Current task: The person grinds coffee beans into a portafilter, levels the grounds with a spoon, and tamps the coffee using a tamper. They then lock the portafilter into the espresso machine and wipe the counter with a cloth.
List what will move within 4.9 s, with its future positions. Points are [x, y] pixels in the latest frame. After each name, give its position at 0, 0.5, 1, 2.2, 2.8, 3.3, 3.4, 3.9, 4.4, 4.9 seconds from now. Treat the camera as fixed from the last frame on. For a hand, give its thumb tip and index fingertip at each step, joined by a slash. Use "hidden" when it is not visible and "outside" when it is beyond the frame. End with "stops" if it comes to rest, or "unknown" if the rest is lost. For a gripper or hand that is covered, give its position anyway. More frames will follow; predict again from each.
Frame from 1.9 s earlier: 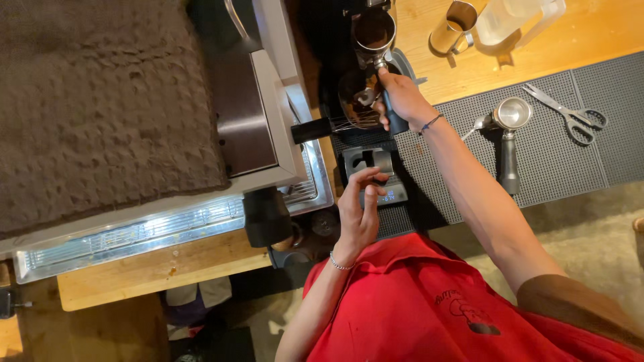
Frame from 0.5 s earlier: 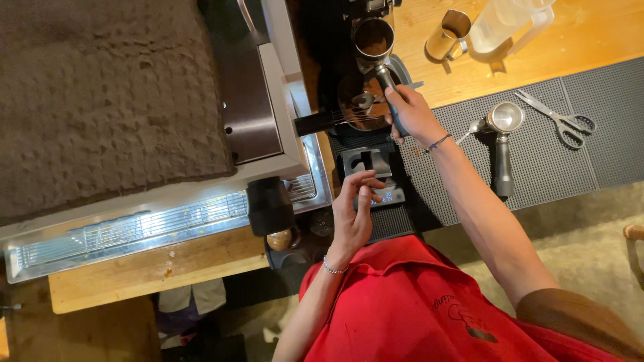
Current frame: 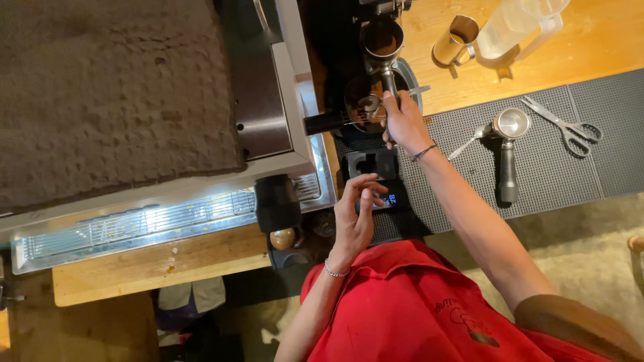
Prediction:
black-handled portafilter: [387, 72] [390, 77] [391, 73] [389, 72] [387, 72] [388, 71] [386, 73] [407, 143] [401, 167] [387, 166]
metal dosing ring: [382, 37] [381, 43] [380, 40] [380, 36] [380, 36] [380, 34] [378, 36] [388, 117] [379, 153] [363, 165]
left hand: [363, 190]/[375, 177] [362, 189]/[373, 176] [365, 189]/[376, 177] [360, 186]/[371, 174] [361, 185]/[371, 175] [362, 189]/[372, 177] [366, 193]/[375, 181] [408, 157]/[362, 118] [476, 265]/[489, 267] [399, 239]/[400, 222]
right hand: [388, 94]/[383, 108] [395, 89]/[398, 109] [395, 87]/[400, 106] [391, 87]/[387, 104] [392, 87]/[388, 105] [389, 84]/[385, 100] [387, 86]/[384, 101] [414, 167]/[418, 167] [415, 189]/[413, 186] [414, 181]/[402, 177]

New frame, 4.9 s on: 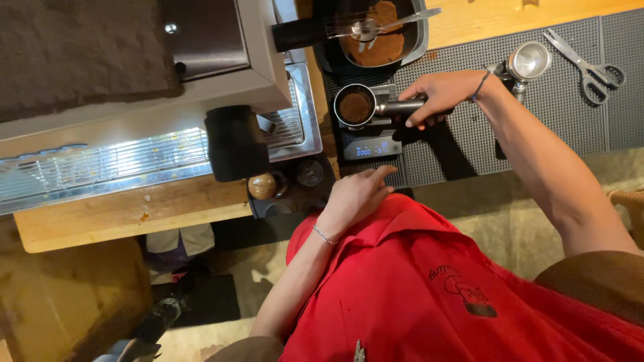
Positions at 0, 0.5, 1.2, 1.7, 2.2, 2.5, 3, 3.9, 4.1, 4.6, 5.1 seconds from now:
long metal spoon: [396, 23] [396, 23] [414, 10] [395, 63] [383, 74] [416, 37] [411, 22] [388, 72] [412, 57] [412, 12] [395, 22]
left hand: [390, 189]/[393, 172] [383, 196]/[379, 181] stops
right hand: [411, 126]/[398, 120] [431, 110]/[415, 81] [410, 10]/[419, 10] [438, 39]/[440, 44] [417, 55]/[417, 57] [457, 13]/[461, 22] outside [415, 37]/[411, 40] [450, 13]/[447, 14] outside [406, 109]/[417, 97]

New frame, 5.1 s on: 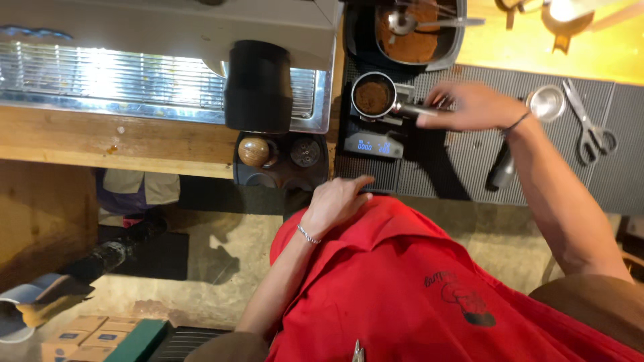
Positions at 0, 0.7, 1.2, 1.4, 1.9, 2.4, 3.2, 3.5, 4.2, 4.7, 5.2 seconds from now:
black-handled portafilter: [401, 107] [341, 180] [307, 213] [307, 210] [312, 206] [305, 205] [303, 211] [300, 209] [304, 211] [298, 208] [305, 199]
metal dosing ring: [373, 95] [329, 157] [309, 192] [311, 189] [294, 195] [322, 197] [340, 168] stops
round black coffee distributor: [305, 152] [305, 152] [305, 152] [305, 152] [305, 152] [305, 152] [291, 201] [298, 196] [305, 198] [296, 187] [302, 148]
left hand: [368, 197]/[371, 181] [307, 226]/[312, 216] [272, 248]/[280, 234] [283, 253]/[294, 231] [322, 232]/[319, 241] [319, 231]/[314, 239] [318, 232]/[313, 241] [316, 231]/[310, 241] [318, 232]/[313, 242] [314, 232]/[305, 242] [314, 234]/[312, 240]
right hand: [419, 115]/[431, 107] [338, 195]/[349, 188] [312, 214]/[313, 221] [310, 209]/[314, 214] [288, 210]/[301, 176] [303, 207]/[331, 176] [307, 214]/[282, 192] [313, 205]/[287, 195] [303, 189]/[315, 177] [284, 199]/[291, 161] [263, 204]/[283, 173]

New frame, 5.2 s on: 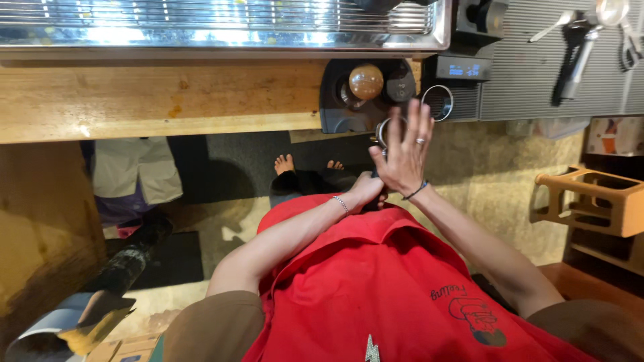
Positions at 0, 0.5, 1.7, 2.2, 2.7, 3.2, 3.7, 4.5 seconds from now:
black-handled portafilter: [381, 147] [383, 157] [385, 155] [387, 150] [360, 158] outside outside outside
wooden-handled tamper: [365, 82] [355, 95] [390, 108] [363, 80] stops
dark metal pitcher: [382, 5] [382, 5] [382, 5] [382, 5] [382, 5] [382, 5] [382, 5] outside
left hand: [389, 184]/[388, 190] [393, 181]/[389, 191] [397, 181]/[391, 191] [405, 177]/[395, 177] [388, 168]/[363, 116] [229, 206]/[240, 196] [135, 142]/[166, 130] [246, 68]/[213, 28]
right hand: [373, 147]/[390, 110] [350, 103]/[355, 98] [391, 121]/[389, 102] [399, 127]/[406, 121] [351, 206]/[355, 207] [202, 20]/[223, 41] outside outside

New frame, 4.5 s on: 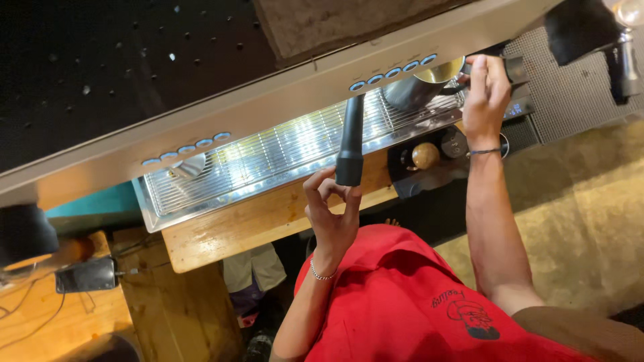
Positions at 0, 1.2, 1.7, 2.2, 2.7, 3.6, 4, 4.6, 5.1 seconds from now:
black-handled portafilter: [626, 48] [626, 48] [626, 48] [626, 48] [626, 38] [575, 86] [536, 67] [522, 63] [522, 64]
metal dosing ring: [501, 146] [501, 146] [501, 146] [501, 146] [506, 136] [573, 65] [505, 65] [495, 68] [498, 67]
dark metal pitcher: [421, 83] [359, 111] stops
left hand: [355, 186]/[333, 172] [348, 188]/[333, 164] [399, 194]/[400, 189] [493, 174]/[500, 158] [518, 150]/[504, 156] [619, 59]/[598, 72] [575, 89]/[577, 81] [521, 152]/[524, 109] [524, 153]/[538, 114]
right hand: [480, 63]/[469, 70] [373, 123]/[373, 79] [468, 154]/[481, 146] [593, 103]/[626, 85] [604, 61]/[618, 63] [574, 111]/[575, 94] [534, 84]/[538, 68] [544, 73]/[519, 47] [557, 62]/[532, 36]

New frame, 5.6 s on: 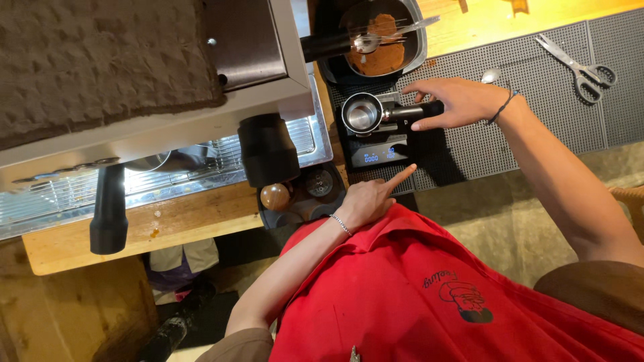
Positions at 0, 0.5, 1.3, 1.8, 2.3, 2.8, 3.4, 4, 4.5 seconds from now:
black-handled portafilter: [388, 113] [388, 113] [404, 45] outside outside outside [392, 7] [393, 17] [393, 17]
metal dosing ring: [361, 113] [361, 113] [385, 14] outside outside outside outside outside hidden
left hand: [392, 200]/[411, 164] [391, 200]/[410, 164] [391, 200]/[413, 167] [391, 198]/[413, 171] [395, 198]/[413, 175] [397, 199]/[412, 175] [395, 202]/[409, 174] [391, 207]/[401, 175] [390, 214]/[395, 190]
right hand: [410, 127]/[402, 90] [406, 129]/[398, 90] [411, 78]/[415, 78] [393, 13]/[391, 32] [388, 8]/[387, 27] [387, 11]/[386, 27] [401, 14]/[397, 30] [430, 128]/[438, 125] [431, 128]/[438, 124]

